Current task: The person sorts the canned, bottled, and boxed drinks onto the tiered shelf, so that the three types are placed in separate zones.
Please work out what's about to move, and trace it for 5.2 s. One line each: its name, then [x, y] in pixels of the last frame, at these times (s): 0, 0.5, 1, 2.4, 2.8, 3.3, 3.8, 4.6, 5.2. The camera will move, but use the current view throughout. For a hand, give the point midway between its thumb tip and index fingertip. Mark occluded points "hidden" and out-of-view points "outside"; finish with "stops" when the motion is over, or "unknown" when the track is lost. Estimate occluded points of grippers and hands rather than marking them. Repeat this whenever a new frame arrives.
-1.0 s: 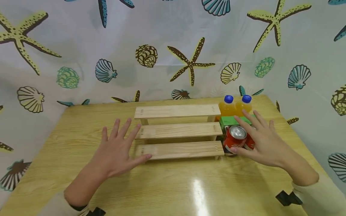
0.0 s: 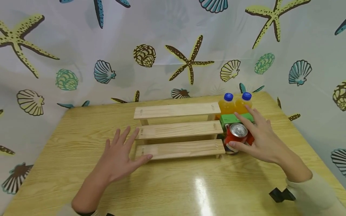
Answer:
red Coca-Cola can: [251, 139] [251, 139] [251, 139] [251, 139] [251, 139] [255, 133] [255, 134] [259, 133] [263, 131]
left hand: [138, 137] [134, 138] [137, 141] [140, 143] stops
right hand: [218, 127] [224, 126] [231, 126] [238, 131] [238, 132] [238, 134] [238, 134] [241, 133] [246, 130]

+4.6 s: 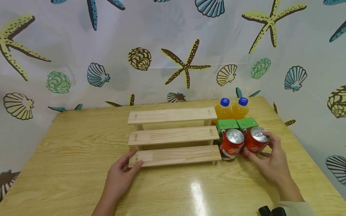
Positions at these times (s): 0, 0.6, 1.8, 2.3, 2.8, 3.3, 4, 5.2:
red Coca-Cola can: [256, 141] [260, 139] [264, 133] [266, 131] [266, 129] [262, 128] [251, 126] [226, 126]
right hand: [237, 138] [243, 135] [248, 128] [251, 125] [251, 123] [246, 123] [236, 122] [212, 122]

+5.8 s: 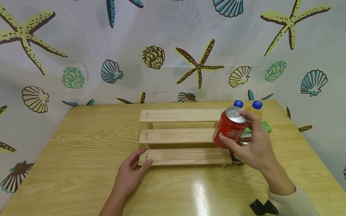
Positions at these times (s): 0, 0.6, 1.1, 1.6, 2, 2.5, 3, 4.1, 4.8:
red Coca-Cola can: [230, 128] [221, 129] [213, 127] [205, 126] [196, 124] [187, 123] [180, 119] [169, 109] [166, 105]
right hand: [217, 123] [208, 124] [200, 121] [192, 121] [184, 120] [175, 118] [169, 113] [158, 105] [155, 101]

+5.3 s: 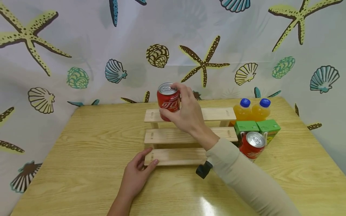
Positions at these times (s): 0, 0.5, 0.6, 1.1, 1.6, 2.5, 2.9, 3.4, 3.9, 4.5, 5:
right hand: [159, 98] [156, 98] [155, 98] [157, 98] [161, 100] [167, 106] [171, 108] [174, 110] [179, 113] [184, 118] [189, 116]

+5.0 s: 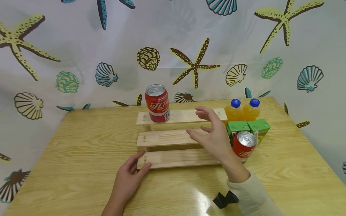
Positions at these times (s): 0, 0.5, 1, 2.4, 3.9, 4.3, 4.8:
right hand: [180, 118] [189, 116] [189, 118] [209, 119] [224, 131] [227, 133] [227, 137]

